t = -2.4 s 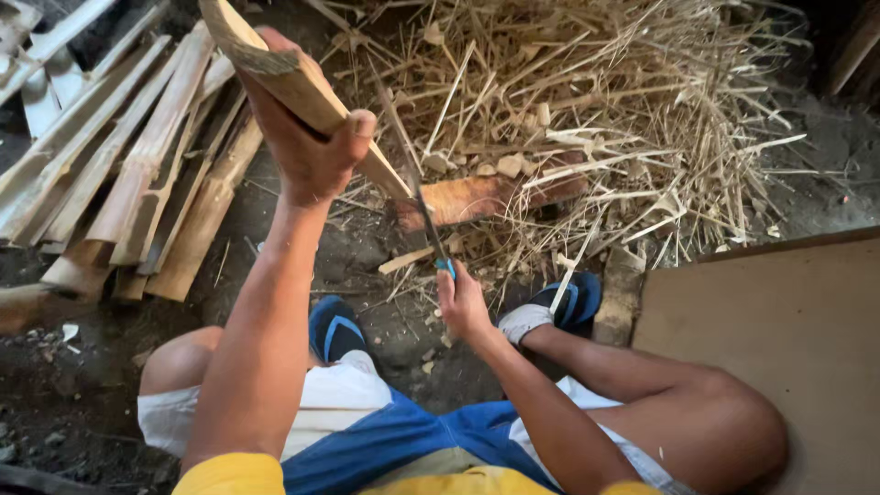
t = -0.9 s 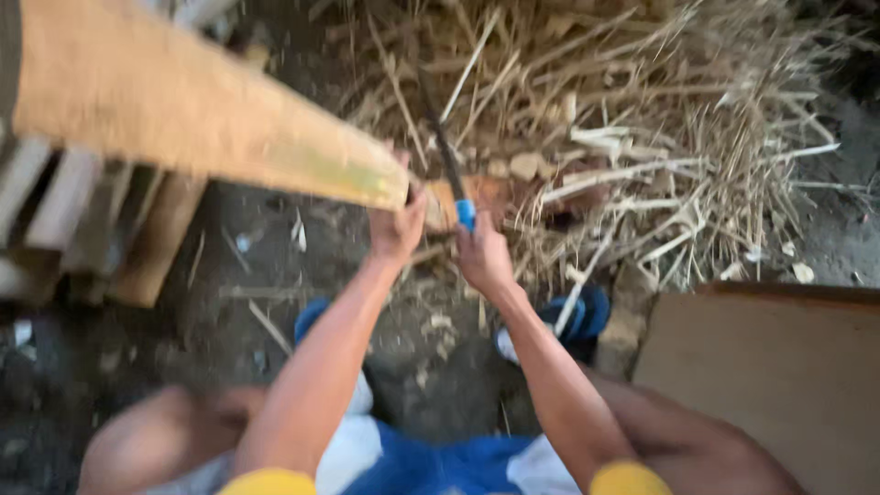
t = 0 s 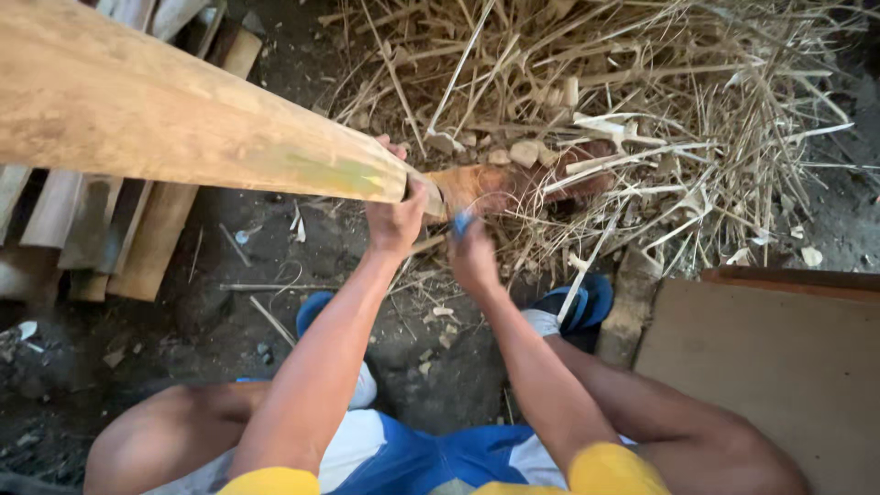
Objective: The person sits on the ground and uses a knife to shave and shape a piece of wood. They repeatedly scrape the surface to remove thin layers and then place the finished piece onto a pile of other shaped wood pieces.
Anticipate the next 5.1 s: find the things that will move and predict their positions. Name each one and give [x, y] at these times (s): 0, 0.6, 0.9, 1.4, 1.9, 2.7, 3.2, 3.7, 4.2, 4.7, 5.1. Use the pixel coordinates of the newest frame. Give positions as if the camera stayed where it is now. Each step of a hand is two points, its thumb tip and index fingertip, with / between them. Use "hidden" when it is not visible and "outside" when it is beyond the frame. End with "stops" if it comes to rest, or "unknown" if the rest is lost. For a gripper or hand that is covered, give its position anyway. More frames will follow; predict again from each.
machete with blue handle: [461, 206] [447, 186] [454, 188] [459, 235] [446, 197] [405, 202] [425, 199] [440, 188] [454, 208] [432, 149] [455, 216]
split bamboo slat with greenish patch: [282, 140] [285, 129] [284, 92] [318, 88] [335, 168] [287, 164] [282, 173] [295, 161] [317, 123] [326, 179] [318, 163]
left hand: [413, 186]/[400, 155] [418, 182]/[393, 142] [391, 157]/[363, 129] [373, 159]/[332, 129] [355, 172]/[338, 116] [312, 175]/[339, 187] [313, 195]/[301, 149] [318, 176]/[321, 129] [319, 131]/[349, 84] [339, 184]/[394, 154] [336, 180]/[355, 126]
right hand: [453, 228]/[472, 220] [453, 239]/[467, 240] [460, 262]/[473, 262] [464, 296]/[475, 293] [458, 284]/[469, 269] [409, 253]/[424, 227] [425, 254]/[439, 245] [438, 254]/[452, 249] [461, 272]/[474, 272] [468, 287]/[480, 283] [460, 276]/[473, 270]

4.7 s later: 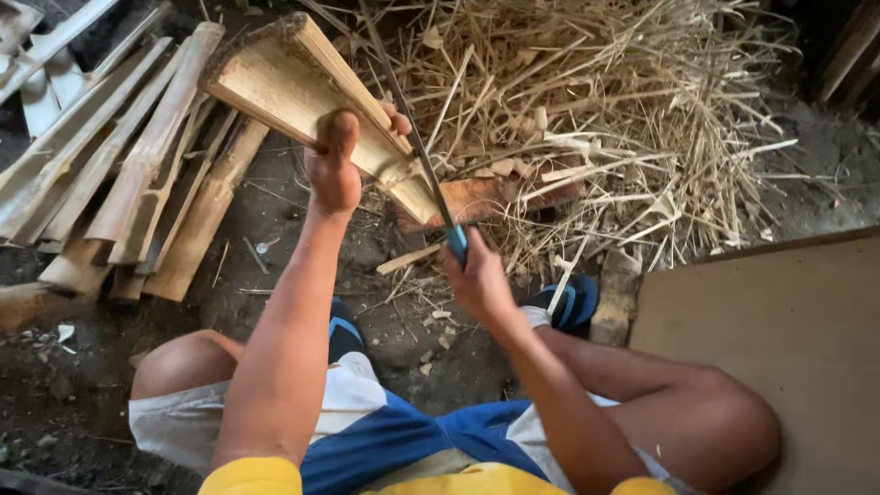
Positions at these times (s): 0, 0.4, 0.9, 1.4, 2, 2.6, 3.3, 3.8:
machete with blue handle: [417, 144] [442, 212] [407, 238] [445, 230] [400, 150] [448, 229] [505, 96] [495, 71]
split bamboo slat with greenish patch: [337, 124] [331, 120] [318, 123] [339, 103] [315, 95] [297, 107] [267, 128] [268, 127]
left hand: [346, 118]/[383, 114] [343, 124]/[356, 100] [358, 143]/[310, 111] [407, 146]/[320, 93] [380, 122]/[285, 98] [386, 172]/[381, 153] [390, 182]/[374, 152] [395, 184]/[376, 155]
right hand: [453, 257]/[464, 256] [449, 263]/[461, 260] [416, 276]/[430, 268] [448, 282]/[459, 282] [427, 255]/[432, 255] [458, 286]/[468, 285] [463, 198]/[486, 187] [468, 165]/[478, 167]

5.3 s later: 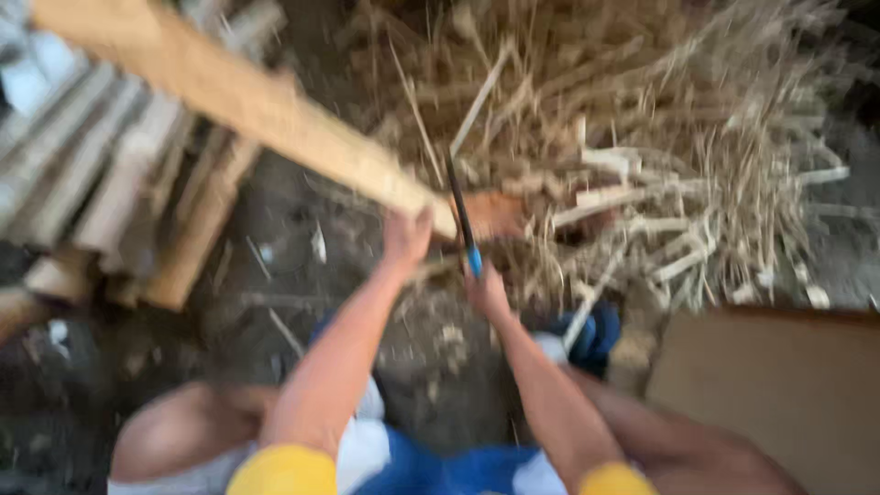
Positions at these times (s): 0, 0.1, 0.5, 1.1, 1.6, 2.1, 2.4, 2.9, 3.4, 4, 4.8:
machete with blue handle: [461, 210] [462, 219] [423, 197] [380, 224] [285, 208] [266, 220] [268, 213] [305, 204] [398, 186] [528, 231] [501, 266]
split bamboo slat with greenish patch: [282, 121] [257, 124] [282, 119] [149, 108] hidden hidden hidden hidden hidden hidden hidden
orange-tan split bamboo slat: [213, 206] [213, 206] [213, 206] [213, 206] [213, 206] [213, 206] [213, 206] [232, 162] [306, 186] [479, 247] [497, 249]
left hand: [429, 202]/[411, 173] [425, 207]/[408, 181] [397, 241]/[387, 230] [334, 243]/[328, 233] [220, 227]/[207, 224] [255, 250]/[237, 244] [248, 260]/[222, 240] [242, 259]/[227, 245] [326, 181]/[326, 152] [517, 170]/[405, 94] [539, 176]/[455, 93]
right hand: [469, 279]/[478, 281] [471, 272]/[481, 275] [449, 271]/[460, 272] [410, 270]/[420, 268] [348, 268]/[362, 269] [325, 273]/[338, 274] [320, 267]/[333, 269] [345, 262]/[360, 266] [415, 269]/[423, 277] [520, 336]/[535, 319] [510, 325]/[524, 316]

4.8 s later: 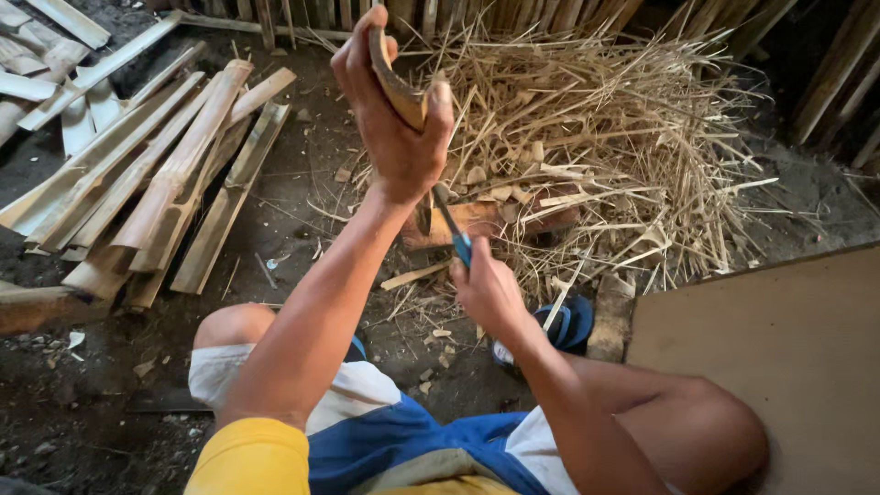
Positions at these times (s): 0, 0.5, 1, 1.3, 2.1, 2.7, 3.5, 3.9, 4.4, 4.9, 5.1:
machete with blue handle: [447, 216] [440, 223] [440, 204] [434, 230] [429, 133] [406, 159] [417, 189] [410, 163] [423, 221] [447, 256] [451, 231]
orange-tan split bamboo slat: [406, 117] [398, 115] [390, 109] [382, 113] [405, 139] [399, 135] [401, 138] [395, 126] [384, 147] [367, 113] [395, 121]
left hand: [434, 88]/[369, 23] [437, 91]/[362, 32] [423, 95]/[355, 36] [413, 99]/[352, 32] [410, 138]/[369, 65] [414, 143]/[355, 77] [413, 157]/[351, 94] [396, 148]/[338, 82] [360, 135]/[312, 82] [336, 98]/[322, 54] [366, 87]/[380, 64]
right hand: [459, 263]/[471, 259] [449, 253]/[461, 250] [447, 252]/[462, 243] [442, 260]/[456, 255] [453, 269]/[466, 238] [440, 256]/[453, 241] [441, 264]/[453, 247] [434, 254]/[446, 235] [429, 272]/[441, 267] [460, 306]/[470, 294] [463, 280]/[471, 287]

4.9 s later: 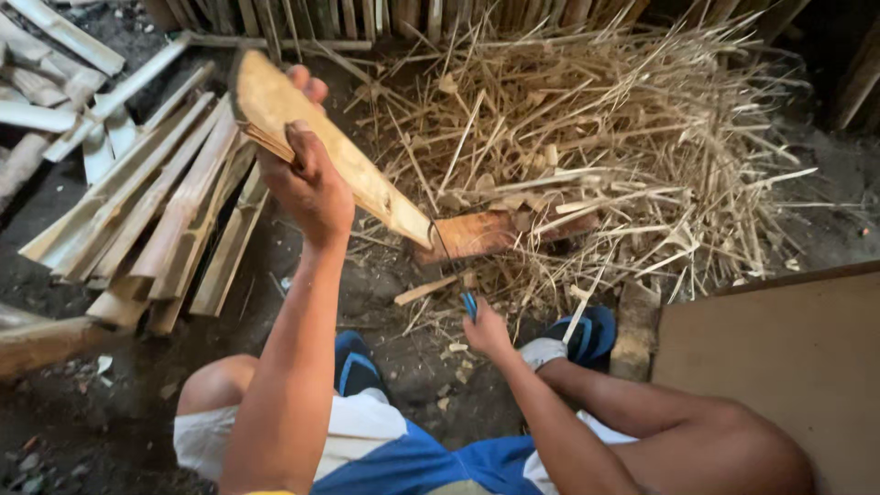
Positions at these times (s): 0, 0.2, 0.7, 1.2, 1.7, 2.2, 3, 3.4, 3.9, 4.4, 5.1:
machete with blue handle: [451, 265] [451, 243] [419, 175] [444, 233] [410, 180] [456, 259] [428, 198] [408, 174] [423, 245] [453, 259] [530, 224]
orange-tan split bamboo slat: [330, 154] [359, 162] [366, 171] [364, 180] [345, 164] [339, 159] [346, 145] [339, 135] [335, 161] [332, 167] [297, 178]
left hand: [302, 135]/[284, 89] [327, 125]/[343, 98] [350, 145]/[359, 118] [343, 141]/[362, 129] [311, 137]/[341, 129] [326, 150]/[294, 103] [395, 144]/[278, 112] [391, 127]/[273, 116] [374, 188]/[324, 118] [388, 210]/[366, 155] [385, 201]/[366, 178]
right hand: [467, 317]/[477, 303] [466, 293]/[475, 300] [459, 284]/[459, 299] [465, 290]/[469, 296] [439, 278]/[444, 285] [468, 303]/[473, 318] [438, 286]/[432, 299] [437, 295]/[427, 307] [447, 318]/[445, 327] [474, 312]/[479, 319] [530, 285]/[538, 284]

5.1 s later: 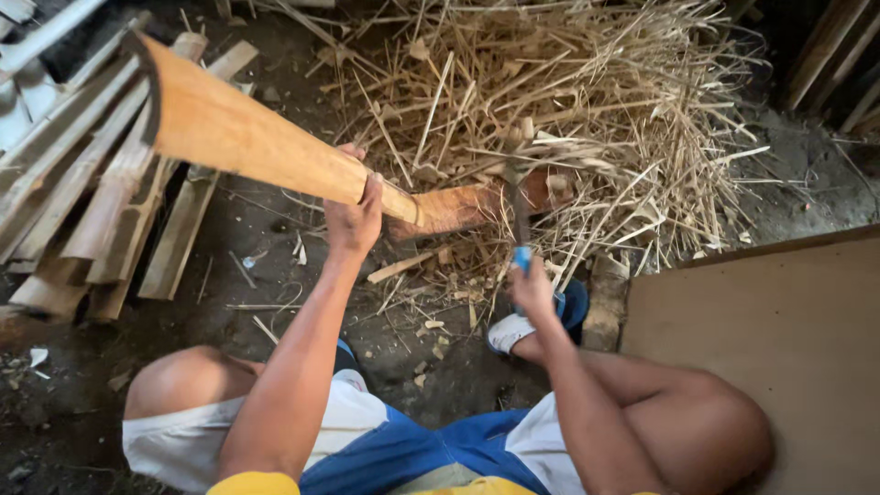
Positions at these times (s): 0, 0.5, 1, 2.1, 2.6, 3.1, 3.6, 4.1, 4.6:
machete with blue handle: [518, 206] [508, 106] [449, 132] [439, 186] [431, 219] [440, 237] [450, 251] [378, 174] [408, 236]
orange-tan split bamboo slat: [282, 151] [266, 152] [275, 153] [260, 190] [268, 160] [377, 132] [319, 152] [306, 158] [296, 173]
left hand: [377, 179]/[358, 153] [387, 197]/[368, 168] [395, 194]/[373, 165] [392, 208]/[367, 181] [401, 210]/[382, 182] [328, 122]/[349, 115] [348, 154]/[341, 120] [323, 164]/[310, 125] [313, 173]/[306, 138]
right hand: [516, 268]/[524, 267] [482, 189]/[494, 177] [456, 204]/[459, 202] [446, 226]/[454, 225] [444, 274]/[456, 274] [452, 297]/[460, 303] [453, 307]/[465, 309] [414, 274]/[417, 277] [410, 267]/[418, 269]

